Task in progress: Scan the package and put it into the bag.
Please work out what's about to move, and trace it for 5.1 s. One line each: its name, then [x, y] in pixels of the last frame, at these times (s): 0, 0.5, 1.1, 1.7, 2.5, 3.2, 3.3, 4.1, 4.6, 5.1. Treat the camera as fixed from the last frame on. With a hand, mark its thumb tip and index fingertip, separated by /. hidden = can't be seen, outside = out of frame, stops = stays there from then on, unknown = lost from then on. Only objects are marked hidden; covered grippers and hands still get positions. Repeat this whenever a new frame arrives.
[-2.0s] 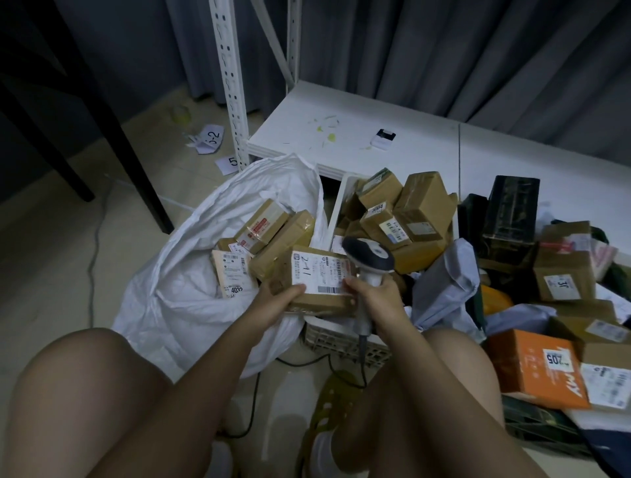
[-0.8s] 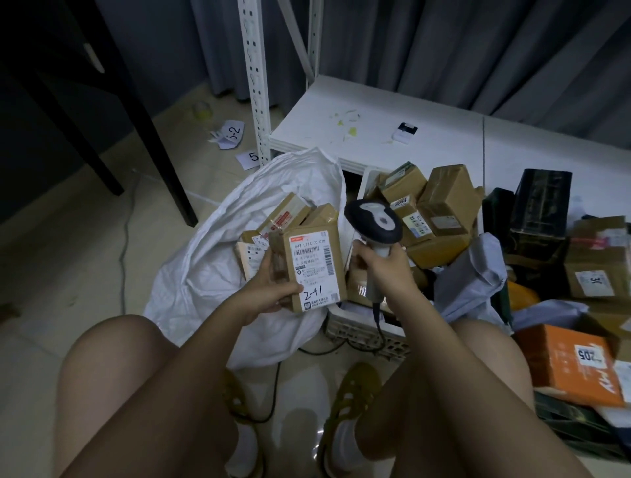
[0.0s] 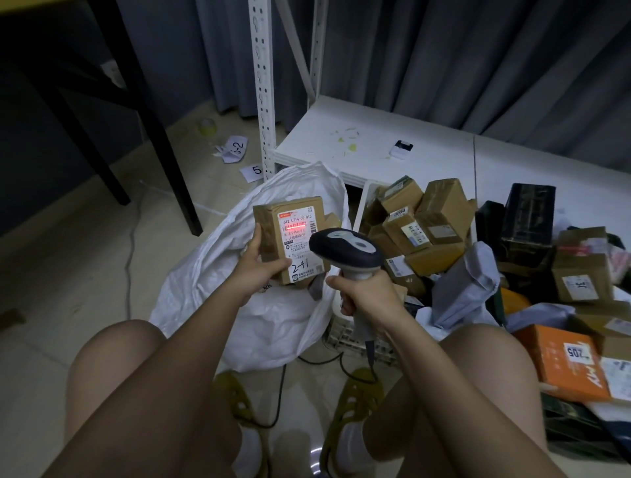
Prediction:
handheld barcode scanner: [352, 264] [353, 252] [346, 246] [345, 241] [356, 182] [359, 168] [352, 174] [351, 124] [378, 199] [495, 201]
large white woven bag: [246, 274] [246, 274] [257, 270] [258, 268] [259, 275] [266, 260] [263, 261] [262, 236] [265, 272] [241, 276]
cardboard box marked 2-1: [292, 239] [277, 248] [271, 255] [273, 254] [300, 223] [297, 232] [291, 233] stops
left hand: [291, 262]/[261, 219] [277, 267]/[244, 230] [277, 270]/[240, 234] [280, 266]/[246, 234] [313, 241]/[295, 218] [299, 260]/[288, 235] [282, 243]/[277, 225] [157, 147]/[169, 159] [208, 223]/[182, 206] [357, 219]/[349, 197]
right hand: [329, 280]/[340, 288] [329, 267]/[336, 270] [325, 252]/[347, 250] [330, 248]/[344, 249] [341, 193]/[355, 192] [341, 183]/[349, 179] [331, 187]/[343, 184] [326, 145]/[343, 135] [357, 208]/[371, 207] [465, 209]/[472, 208]

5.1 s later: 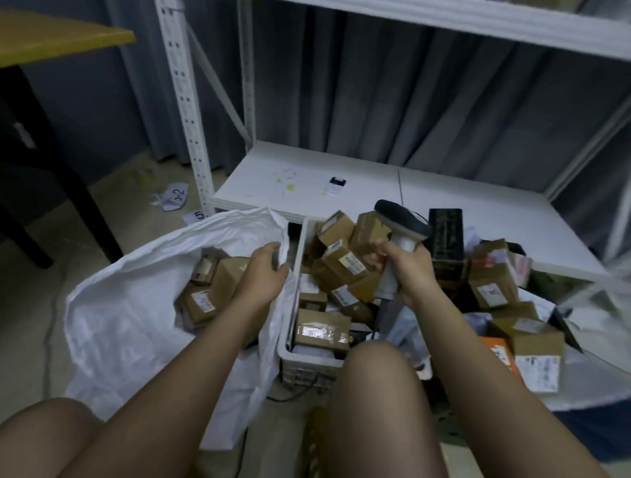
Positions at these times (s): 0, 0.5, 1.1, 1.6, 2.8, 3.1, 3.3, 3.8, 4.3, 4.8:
handheld barcode scanner: [400, 234] [394, 292] [397, 284] [390, 210] [290, 242] [269, 254] [291, 239] [289, 245] [282, 292] [284, 284]
Pomelo cardboard box with red sticker: [322, 330] [329, 328] [349, 295] [321, 225] [238, 264] [216, 264] [231, 263] [218, 269] [206, 259] [195, 259]
left hand: [286, 261]/[278, 241] [339, 318]/[335, 297] [357, 312]/[342, 280] [302, 224]/[288, 203] [205, 272]/[221, 260] [228, 260]/[182, 257] [213, 260]/[184, 250] [194, 274]/[173, 247] [188, 267]/[173, 237] [180, 266]/[156, 240]
right hand: [377, 243]/[385, 241] [377, 300]/[382, 298] [381, 291]/[385, 290] [365, 212]/[377, 212] [259, 260]/[271, 243] [241, 274]/[254, 251] [259, 257]/[272, 241] [264, 251]/[280, 241] [261, 312]/[274, 319] [264, 303]/[274, 307]

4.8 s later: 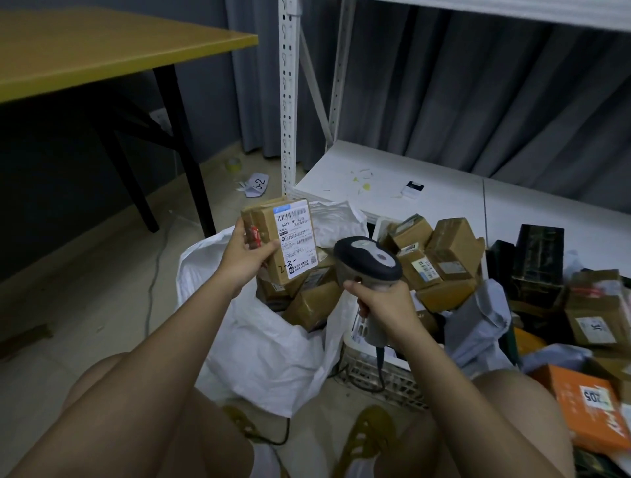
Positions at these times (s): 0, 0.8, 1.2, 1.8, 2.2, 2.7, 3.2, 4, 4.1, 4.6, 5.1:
handheld barcode scanner: [369, 271] [417, 267] [509, 261] [497, 256] [520, 236] [438, 246] [393, 271] [350, 290] [347, 293] [354, 293] [358, 284]
Pomelo cardboard box with red sticker: [281, 239] [274, 291] [281, 287] stops
taped cardboard box with blue-topped label: [454, 248] [454, 248] [454, 248] [459, 243] [461, 212] [376, 241] [323, 291] [291, 274] [288, 271] [292, 271] [276, 278]
left hand: [278, 240]/[260, 215] [323, 265]/[321, 251] [438, 235]/[432, 228] [476, 235]/[446, 228] [465, 239]/[458, 190] [368, 287]/[395, 240] [294, 252]/[303, 267] [286, 292]/[264, 267] [285, 288]/[261, 266] [285, 289]/[263, 265] [272, 293]/[243, 276]
right hand: [348, 285]/[357, 290] [397, 271]/[405, 282] [486, 257]/[494, 263] [482, 251]/[490, 256] [501, 222]/[499, 230] [415, 219]/[413, 243] [364, 272]/[373, 266] [338, 306]/[343, 301] [328, 315]/[338, 318] [335, 308]/[346, 317] [337, 295]/[344, 302]

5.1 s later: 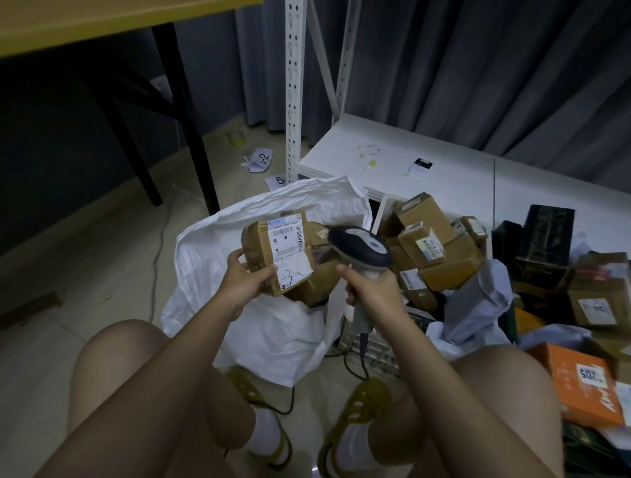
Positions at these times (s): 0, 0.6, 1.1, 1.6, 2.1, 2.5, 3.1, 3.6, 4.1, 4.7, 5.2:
handheld barcode scanner: [361, 258] [405, 239] [465, 230] [489, 241] [491, 242] [460, 228] [380, 233] [358, 255] [383, 242] [387, 226] [482, 230]
taped cardboard box with blue-topped label: [279, 252] [323, 238] [327, 244] stops
small cardboard box marked 3004: [422, 244] [422, 244] [422, 244] [424, 241] [430, 227] [396, 215] [310, 226] [297, 226] [269, 236] [287, 229] [271, 243]
left hand: [275, 266]/[246, 249] [326, 233]/[308, 234] [378, 213]/[381, 204] [443, 225]/[404, 227] [432, 211]/[408, 207] [389, 204]/[380, 196] [304, 238]/[294, 230] [286, 235]/[274, 225] [267, 242]/[229, 233] [290, 222]/[289, 217] [411, 198]/[412, 193]
right hand: [340, 269]/[347, 276] [387, 240]/[390, 252] [445, 232]/[451, 240] [472, 237]/[473, 245] [474, 236]/[474, 244] [439, 217]/[440, 228] [362, 241]/[368, 235] [337, 273]/[351, 275] [363, 250]/[369, 255] [370, 234]/[376, 242] [463, 230]/[466, 236]

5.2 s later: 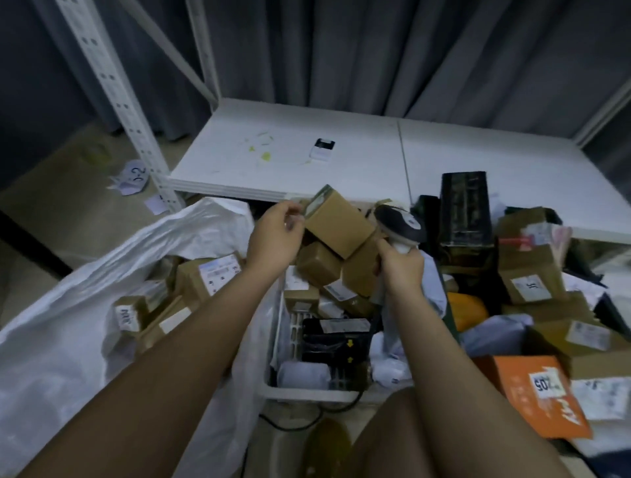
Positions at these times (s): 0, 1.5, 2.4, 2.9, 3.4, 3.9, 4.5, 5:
handheld barcode scanner: [397, 234] [342, 266] [210, 333] [298, 349] [335, 333] [333, 324] [260, 352] [204, 425]
green-sided cardboard box marked 3-3: [338, 221] [247, 283] [105, 453] [253, 376] [275, 370] [264, 364] [159, 335] [89, 337]
left hand: [299, 214]/[301, 205] [212, 348]/[168, 283] outside [244, 417]/[207, 309] [290, 391]/[269, 325] [271, 425]/[210, 352] [103, 376]/[63, 353] [22, 384]/outside
right hand: [376, 239]/[380, 244] [303, 261]/[326, 269] [146, 380]/[188, 323] [255, 375]/[270, 355] [298, 351]/[318, 331] [298, 333]/[319, 320] [230, 379]/[241, 353] [182, 463]/[193, 464]

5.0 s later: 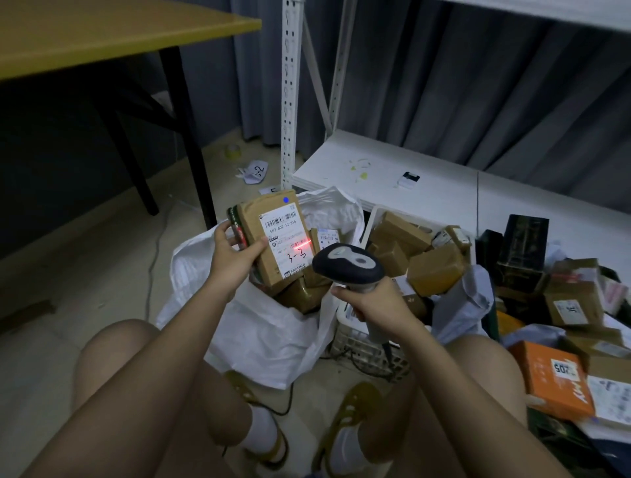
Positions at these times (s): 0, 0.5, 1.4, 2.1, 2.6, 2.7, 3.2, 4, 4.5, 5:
handheld barcode scanner: [351, 274] [362, 263] [369, 235] [390, 215] [369, 227] [362, 232] [329, 241] [364, 216] [397, 244] [509, 253]
large white woven bag: [256, 291] [256, 291] [271, 271] [272, 255] [264, 274] [263, 273] [257, 281] [269, 254] [279, 270] [271, 256]
green-sided cardboard box marked 3-3: [273, 238] [261, 243] [296, 241] [302, 251] [302, 261] stops
left hand: [265, 237]/[233, 219] [260, 243]/[224, 228] [300, 233]/[276, 216] [308, 263]/[285, 228] [255, 269]/[255, 262] [239, 280]/[230, 271] [201, 300]/[161, 312] [197, 196]/[205, 189] [243, 224]/[221, 199] [415, 237]/[417, 219]
right hand: [334, 291]/[344, 289] [341, 276]/[352, 278] [341, 231]/[367, 236] [367, 230]/[374, 225] [345, 238]/[366, 230] [339, 244]/[361, 234] [310, 254]/[328, 244] [342, 230]/[362, 219] [375, 248]/[395, 245] [484, 257]/[489, 262]

